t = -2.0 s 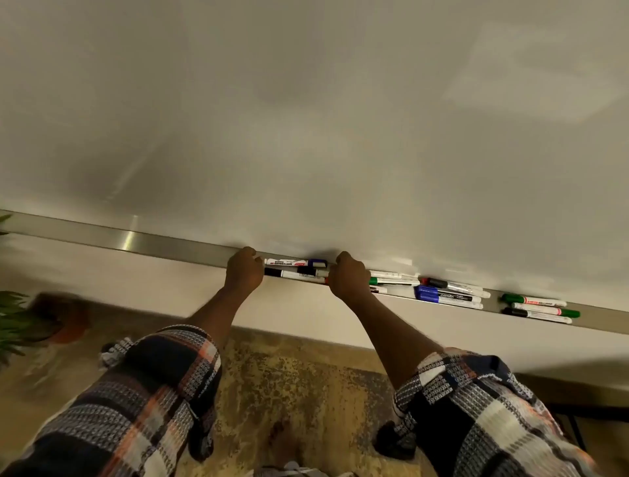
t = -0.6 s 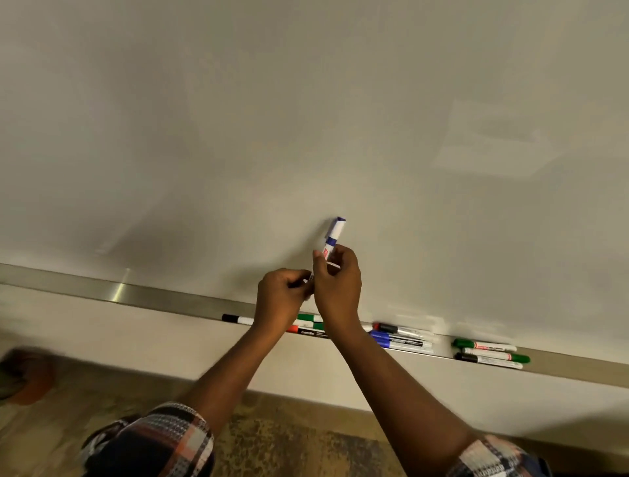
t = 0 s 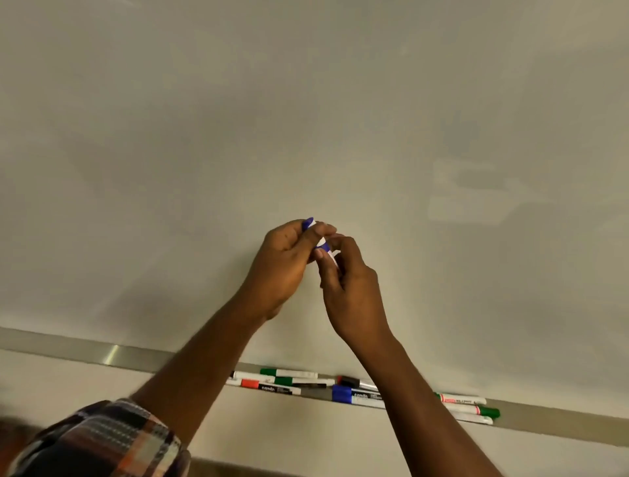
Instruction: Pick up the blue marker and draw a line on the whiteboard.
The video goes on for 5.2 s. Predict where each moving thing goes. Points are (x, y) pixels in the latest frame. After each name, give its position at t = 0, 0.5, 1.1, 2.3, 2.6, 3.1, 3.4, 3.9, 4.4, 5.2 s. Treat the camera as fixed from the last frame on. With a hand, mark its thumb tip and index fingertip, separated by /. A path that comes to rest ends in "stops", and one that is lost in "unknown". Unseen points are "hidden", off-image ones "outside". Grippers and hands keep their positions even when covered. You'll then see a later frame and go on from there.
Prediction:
blue whiteboard marker: (327, 251) (310, 190) (303, 134) (329, 233) (347, 104) (371, 145) (357, 215) (452, 35) (422, 190) (415, 213)
blue and white marker cap: (313, 230) (277, 140) outside (275, 22) (273, 23) (273, 22) (273, 23) (273, 25) (273, 24) (356, 130)
left hand: (318, 225)/(334, 230) (282, 121)/(302, 142) outside (267, 8)/outside (266, 8)/outside (265, 8)/outside (265, 7)/outside (265, 10)/outside (263, 8)/outside (350, 111)/(372, 121)
right hand: (322, 251)/(320, 239) (293, 178)/(291, 192) (298, 140)/(291, 96) (320, 204)/(326, 202) (332, 73)/(335, 80) (354, 122)/(356, 120) (345, 190)/(348, 190) (423, 10)/(423, 26) (407, 162)/(405, 167) (404, 198)/(395, 172)

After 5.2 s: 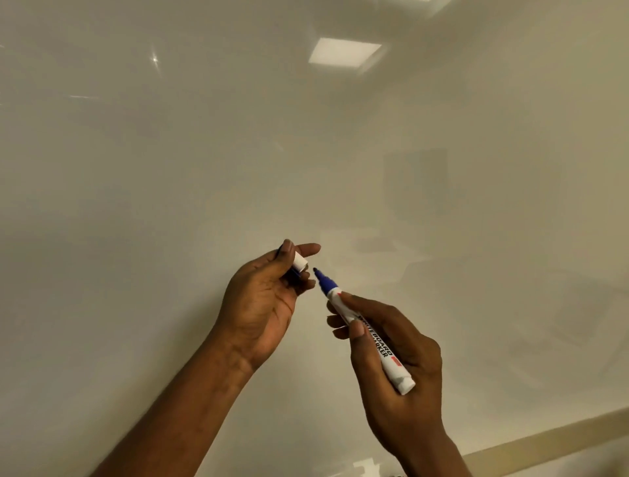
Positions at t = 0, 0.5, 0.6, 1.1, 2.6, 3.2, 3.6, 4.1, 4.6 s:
blue whiteboard marker: (366, 332) (429, 332) (439, 335) (471, 346) outside outside outside outside hidden
blue and white marker cap: (297, 261) (382, 280) (394, 285) (433, 301) outside hidden hidden hidden hidden
left hand: (288, 245)/(309, 252) (375, 269)/(394, 261) (384, 269)/(407, 270) (424, 286)/(443, 286) outside outside outside outside outside
right hand: (357, 325)/(343, 301) (428, 334)/(412, 304) (438, 338)/(422, 306) (468, 343)/(453, 313) outside outside outside outside outside

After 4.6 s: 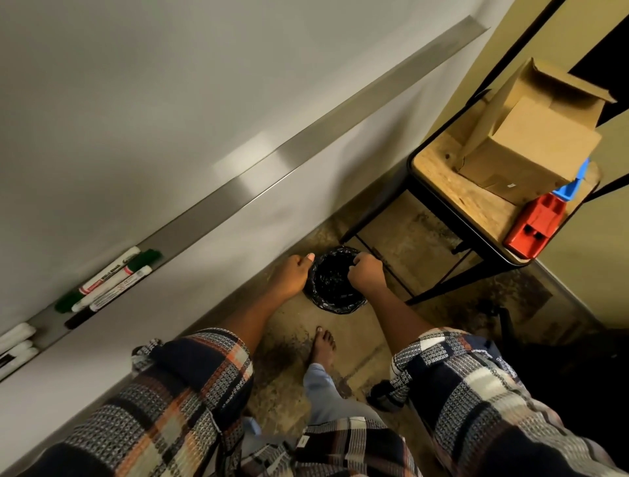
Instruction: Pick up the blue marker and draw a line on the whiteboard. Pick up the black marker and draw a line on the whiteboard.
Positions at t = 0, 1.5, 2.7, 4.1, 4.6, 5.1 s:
left hand: (312, 253)/(306, 273) outside outside unknown
right hand: (353, 270)/(357, 264) outside outside outside unknown

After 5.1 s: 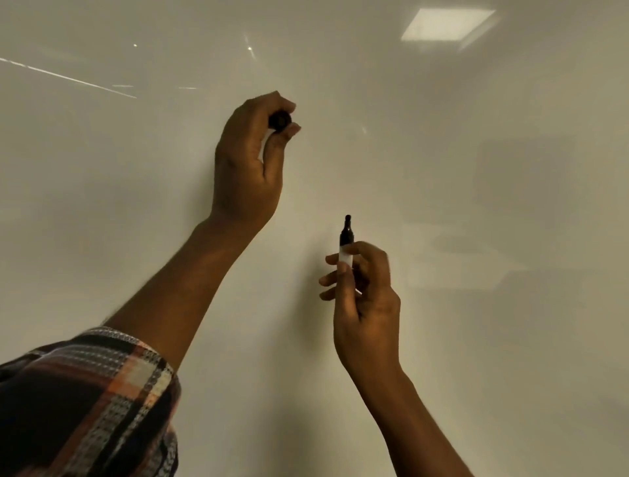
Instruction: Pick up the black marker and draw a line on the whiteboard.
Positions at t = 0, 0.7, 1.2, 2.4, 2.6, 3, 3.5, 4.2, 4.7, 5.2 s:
black marker with plain white barrel: (346, 256) (340, 254) (354, 280) (389, 334) (370, 367) (418, 292) (524, 346) outside outside outside
black marker cap: (279, 120) (305, 146) (305, 147) (305, 152) (304, 155) (314, 177) (409, 210) (602, 311) outside outside
left hand: (284, 122)/(282, 111) (298, 135)/(299, 116) (296, 136)/(298, 120) (296, 139)/(299, 124) (298, 144)/(300, 129) (308, 168)/(312, 156) (433, 217)/(426, 191) (620, 290)/outside outside outside
right hand: (347, 267)/(337, 245) (336, 247)/(349, 218) (344, 283)/(357, 258) (373, 336)/(385, 308) (366, 357)/(372, 331) (415, 283)/(426, 260) (515, 337)/(513, 308) outside outside outside

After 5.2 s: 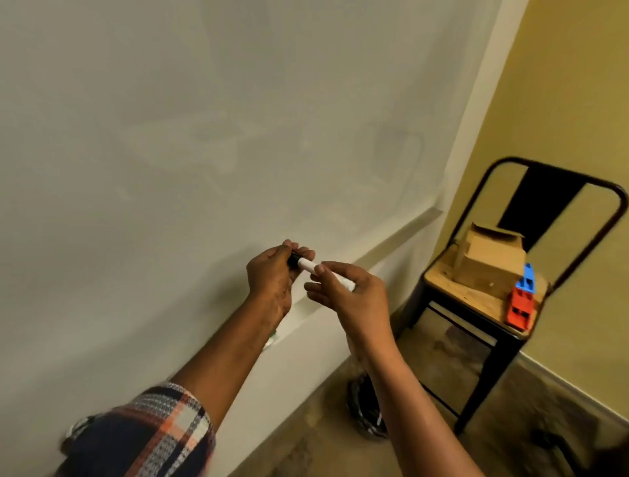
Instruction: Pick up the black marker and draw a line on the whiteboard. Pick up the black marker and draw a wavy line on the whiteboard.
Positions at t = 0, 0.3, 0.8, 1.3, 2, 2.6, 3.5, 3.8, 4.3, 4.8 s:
black marker with plain white barrel: (322, 272) (380, 339) (404, 379) (383, 399) hidden hidden hidden hidden hidden hidden
black marker cap: (294, 260) (363, 328) hidden hidden hidden hidden hidden hidden hidden hidden
black marker with labeled white barrel: hidden hidden hidden hidden outside outside outside outside outside (40, 314)
left hand: (298, 251)/(306, 256) (341, 311)/(344, 330) (368, 374)/(357, 386) (356, 371)/(349, 382) (291, 365)/(290, 375) (83, 441)/(93, 454) outside outside outside outside
right hand: (326, 275)/(324, 270) (377, 344)/(384, 338) (411, 377)/(414, 385) (408, 395)/(409, 396) (306, 351)/(305, 348) (107, 431)/(109, 420) outside outside (14, 452)/outside (12, 322)/(23, 310)

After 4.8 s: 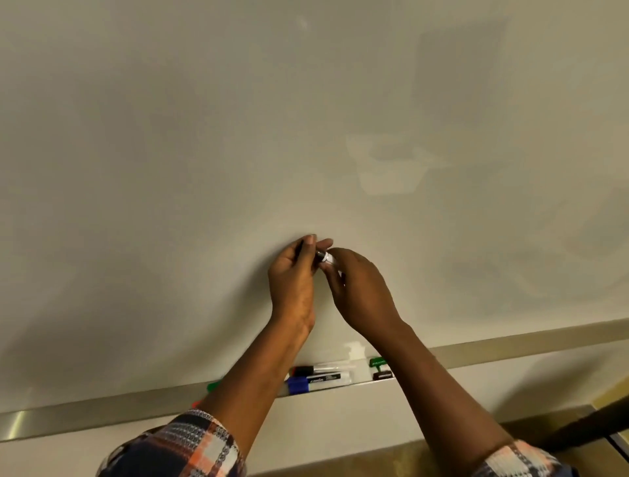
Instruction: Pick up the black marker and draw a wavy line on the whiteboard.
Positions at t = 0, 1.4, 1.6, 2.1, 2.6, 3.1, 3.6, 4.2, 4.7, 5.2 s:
black marker with labeled white barrel: (327, 259) (435, 133) (438, 138) (489, 58) (426, 165) (483, 110) (483, 83) (510, 99) (522, 95) (458, 180)
black marker cap: (312, 252) outside outside outside outside outside outside outside outside outside
left hand: (314, 236)/(325, 235) outside outside outside outside outside outside outside outside outside
right hand: (324, 258)/(324, 253) (435, 134)/(434, 113) (445, 129)/(435, 103) (491, 29)/(502, 6) (427, 150)/(431, 138) (475, 91)/(476, 82) (484, 71)/(488, 50) (506, 69)/(493, 72) (521, 75)/(511, 70) (457, 167)/(458, 154)

